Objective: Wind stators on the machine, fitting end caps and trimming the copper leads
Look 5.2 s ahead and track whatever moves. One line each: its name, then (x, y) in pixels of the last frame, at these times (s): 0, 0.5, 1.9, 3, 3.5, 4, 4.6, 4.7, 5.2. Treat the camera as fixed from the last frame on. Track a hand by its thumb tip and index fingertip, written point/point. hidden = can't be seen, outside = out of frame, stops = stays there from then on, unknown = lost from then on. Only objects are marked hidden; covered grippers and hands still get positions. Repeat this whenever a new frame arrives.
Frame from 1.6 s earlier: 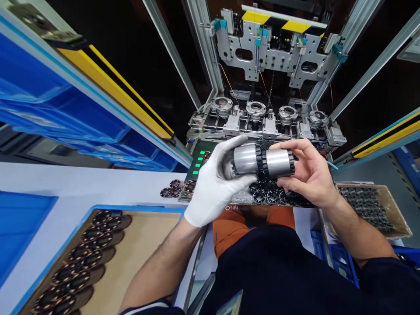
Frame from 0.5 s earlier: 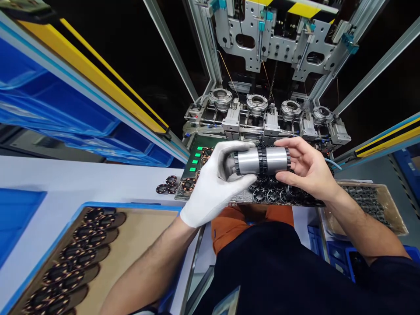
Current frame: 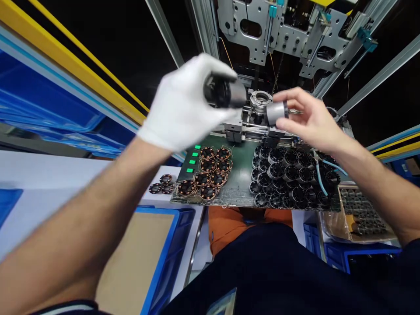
silver stator core with black end caps: (276, 113) (264, 90) (264, 98) stops
silver stator core with black end caps: hidden hidden hidden (297, 205) (277, 115) (279, 97) (273, 111) (273, 114) (298, 130)
silver stator core with black end caps: hidden hidden hidden (333, 208) (321, 123) (327, 117) (319, 117) (318, 123) (341, 128)
right hand: (272, 126)/(271, 101) (256, 103)/(259, 87) (292, 150)/(282, 129) (334, 215)/(333, 211) (315, 128)/(321, 116) (318, 120)/(326, 107) (312, 128)/(316, 116) (312, 127)/(317, 115) (338, 137)/(341, 114)

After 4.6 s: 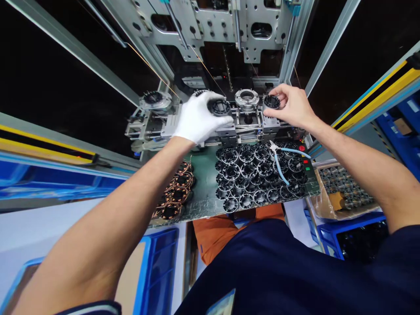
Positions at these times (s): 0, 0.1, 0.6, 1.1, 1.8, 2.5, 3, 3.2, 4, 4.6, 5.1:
silver stator core with black end caps: (219, 108) (221, 112) (219, 128) (208, 197) (221, 191) (237, 163) (252, 140) (248, 89) (248, 87) (254, 101) (248, 97)
silver stator core with black end caps: (272, 102) (273, 110) (265, 115) hidden hidden hidden (309, 135) (304, 84) (289, 87) (284, 97) (284, 97)
left hand: (235, 121)/(221, 101) (235, 120)/(220, 102) (232, 136)/(218, 104) (242, 201)/(226, 165) (246, 198)/(230, 153) (250, 175)/(236, 143) (257, 153)/(247, 121) (251, 109)/(243, 72) (249, 103)/(249, 84) (256, 118)/(252, 84) (190, 95)/(173, 69)
right hand: (267, 117)/(269, 102) (267, 116)/(270, 101) (264, 125)/(273, 95) (265, 190)/(265, 130) (265, 201)/(266, 157) (271, 169)/(267, 145) (285, 139)/(281, 120) (287, 98)/(292, 75) (283, 100)/(280, 88) (282, 112)/(274, 93) (284, 122)/(280, 92)

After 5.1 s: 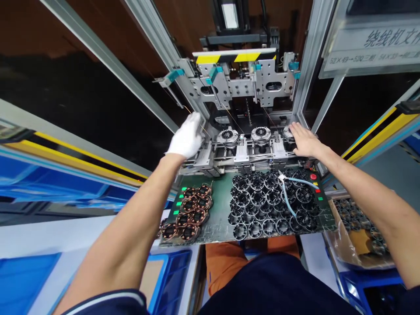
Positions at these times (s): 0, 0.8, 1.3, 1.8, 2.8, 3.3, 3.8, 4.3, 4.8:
copper-wound stator: (169, 231) (163, 238) (159, 242) (166, 237) outside outside (232, 311) (223, 304) (218, 298)
left hand: (217, 135)/(208, 118) (234, 148)/(231, 128) (175, 226)/(171, 219) (189, 229)/(184, 217) outside/(249, 301) outside outside/(239, 287) (233, 313)/(241, 289) (247, 294)/(236, 276)
right hand: (294, 150)/(289, 125) (253, 139)/(254, 128) (313, 144)/(313, 135) (330, 196)/(333, 192) outside outside outside outside outside

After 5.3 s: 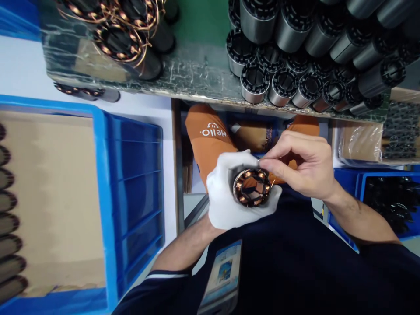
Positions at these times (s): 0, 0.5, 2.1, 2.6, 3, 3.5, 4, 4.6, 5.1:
copper-wound stator: (251, 186) (246, 181) (289, 186) (284, 182) (279, 189) (269, 194) (200, 187) (201, 80) (202, 39)
copper-wound stator: (125, 48) (125, 48) (125, 48) (125, 48) (125, 48) (125, 48) (128, 42) (251, 210) (260, 174)
left hand: (280, 185)/(257, 158) (267, 179)/(258, 167) (291, 185)/(293, 179) (287, 181)/(293, 168) (284, 198)/(288, 190) (277, 209)/(278, 189) (211, 191)/(200, 166) (210, 93)/(188, 56) (275, 211)/(262, 135)
right hand: (251, 167)/(261, 171) (280, 177)/(268, 180) (318, 184)/(319, 176) (312, 202)/(313, 176) (301, 189)/(320, 196) (296, 194)/(302, 202) (113, 45)/(124, 62) (248, 234)/(250, 220) (269, 186)/(260, 174)

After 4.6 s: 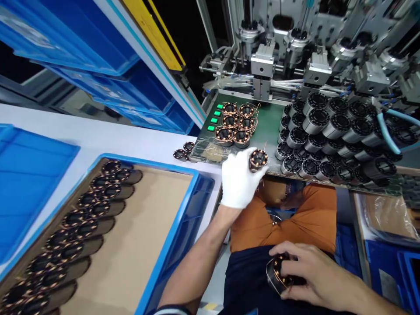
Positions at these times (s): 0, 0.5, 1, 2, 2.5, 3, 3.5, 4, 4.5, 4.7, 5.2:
copper-wound stator: (258, 160) (264, 146) stops
copper-wound stator: (281, 273) (299, 229) (292, 216) (308, 229) (308, 224) (297, 210) (280, 204) (297, 224) (293, 224) (291, 228) (300, 246)
left hand: (260, 166)/(254, 149) (310, 273)/(294, 197) (304, 231)/(300, 213) (332, 263)/(311, 225) (318, 247)/(306, 211) (309, 224)/(301, 213) (301, 210)/(291, 201) (312, 234)/(299, 205) (303, 236)/(299, 222) (298, 232)/(297, 222) (311, 256)/(307, 233)
right hand: (279, 305)/(280, 286) (302, 244)/(295, 232) (327, 231)/(319, 228) (324, 258)/(354, 277) (313, 233)/(324, 248) (316, 239)/(334, 256) (308, 274)/(317, 285) (301, 214)/(303, 217) (317, 224)/(319, 218) (312, 220)/(302, 219) (312, 238)/(324, 247)

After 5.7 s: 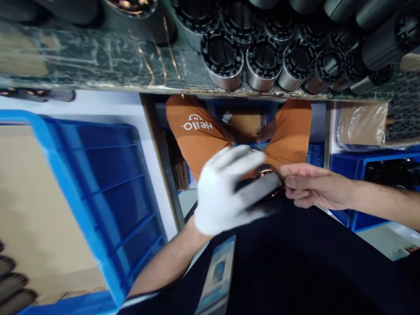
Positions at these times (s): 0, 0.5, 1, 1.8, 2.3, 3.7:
copper-wound stator: (266, 184) (269, 188) (273, 192) (200, 171) (140, 120) (137, 9)
copper-wound stator: hidden hidden hidden outside hidden (234, 158)
left hand: (279, 206)/(265, 183) (287, 193)/(289, 191) (280, 181)/(279, 177) (215, 173)/(206, 152) (188, 126)/(127, 82) (267, 178)/(234, 105)
right hand: (281, 184)/(299, 187) (304, 209)/(304, 201) (306, 209)/(304, 186) (71, 9)/(64, 1) unknown

